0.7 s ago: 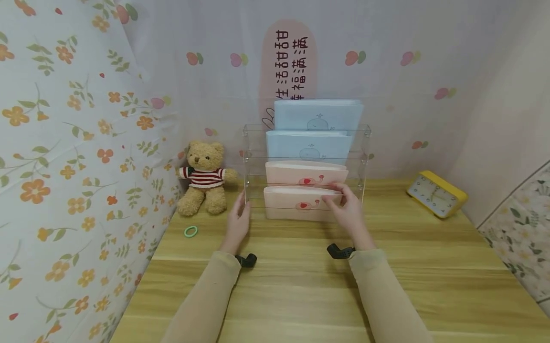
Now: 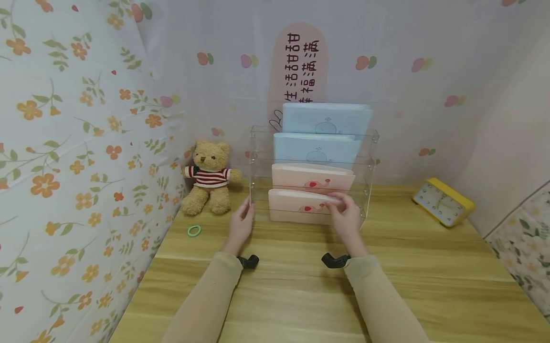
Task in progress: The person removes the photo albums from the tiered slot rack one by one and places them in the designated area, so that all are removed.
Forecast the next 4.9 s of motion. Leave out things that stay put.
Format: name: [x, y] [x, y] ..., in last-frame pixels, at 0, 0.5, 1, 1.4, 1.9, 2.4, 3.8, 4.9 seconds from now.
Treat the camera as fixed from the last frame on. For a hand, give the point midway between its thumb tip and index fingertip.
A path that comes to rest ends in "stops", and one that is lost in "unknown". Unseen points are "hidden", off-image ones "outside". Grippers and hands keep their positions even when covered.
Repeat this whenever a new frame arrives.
pink elephant photo album: [305, 207] [303, 200] [302, 236] [304, 242] [305, 244] [307, 261] [303, 283] [303, 283]
right hand: [330, 198] [336, 192] [328, 215] [328, 225] [329, 229] [328, 241] [323, 265] [344, 188]

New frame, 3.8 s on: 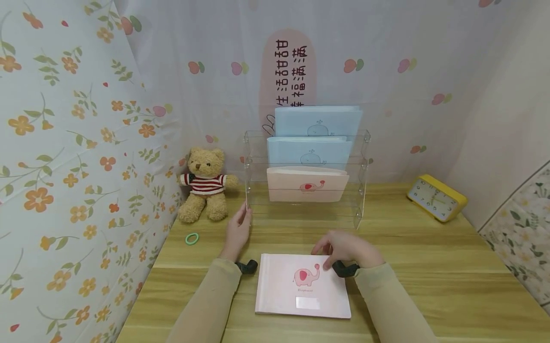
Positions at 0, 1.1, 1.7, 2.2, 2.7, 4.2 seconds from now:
pink elephant photo album: [307, 186] [307, 186] [306, 185] [305, 186] [301, 175] [301, 233]
right hand: [321, 266] [338, 189] [331, 173] [322, 176] [321, 168] [319, 219]

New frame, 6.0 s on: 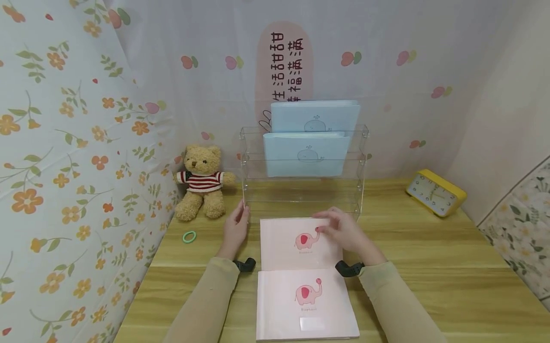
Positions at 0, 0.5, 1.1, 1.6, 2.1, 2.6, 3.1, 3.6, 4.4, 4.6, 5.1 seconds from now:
blue whale photo album: [306, 155] [306, 155] [306, 155] [306, 155] [306, 155] [306, 155] [306, 155] [303, 156] [301, 157] [301, 157] [299, 146]
right hand: [319, 225] [318, 230] [319, 235] [319, 237] [321, 235] [341, 191] [346, 138] [336, 140] [321, 143] [322, 143] [326, 137]

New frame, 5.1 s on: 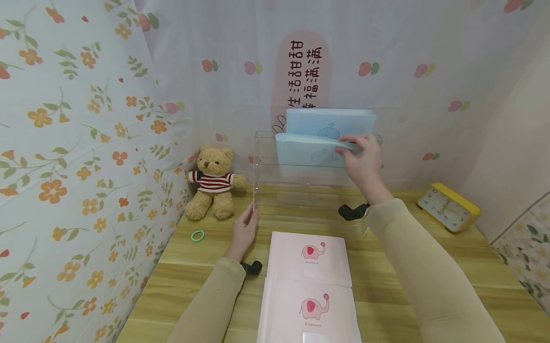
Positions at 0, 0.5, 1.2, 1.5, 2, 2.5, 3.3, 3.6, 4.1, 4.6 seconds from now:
blue whale photo album: [316, 152] [333, 170] [417, 198] [439, 208] [414, 208] [402, 214] [401, 219] [403, 219] [402, 221] [401, 225]
right hand: [340, 143] [366, 169] [456, 212] [477, 221] [445, 212] [427, 210] [424, 214] [429, 215] [431, 219] [429, 224]

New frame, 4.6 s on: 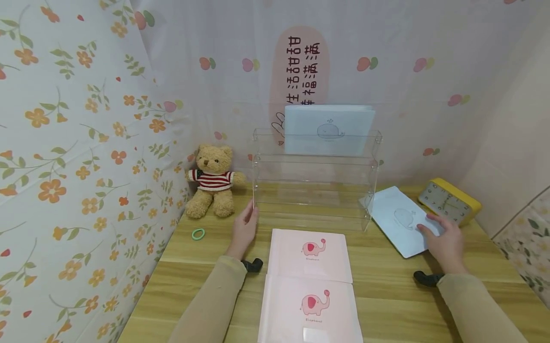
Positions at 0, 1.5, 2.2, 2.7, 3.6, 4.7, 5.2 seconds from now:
blue whale photo album: [328, 130] [328, 130] [328, 130] [328, 130] [327, 132] [334, 112] [345, 151]
right hand: [430, 220] [425, 229] [390, 169] [365, 113] [351, 111] [369, 99] [384, 135]

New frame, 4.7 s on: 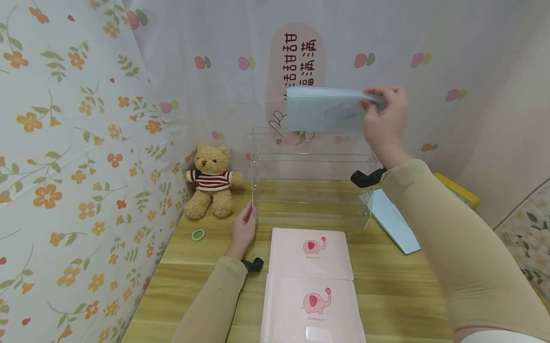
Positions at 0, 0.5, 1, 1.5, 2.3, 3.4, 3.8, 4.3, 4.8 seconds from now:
blue whale photo album: [332, 110] [344, 148] [359, 202] [385, 236] [405, 261] [414, 288] [413, 291] stops
right hand: [367, 96] [382, 132] [394, 188] [417, 220] [436, 243] [429, 260] [427, 265] [421, 269] [421, 270]

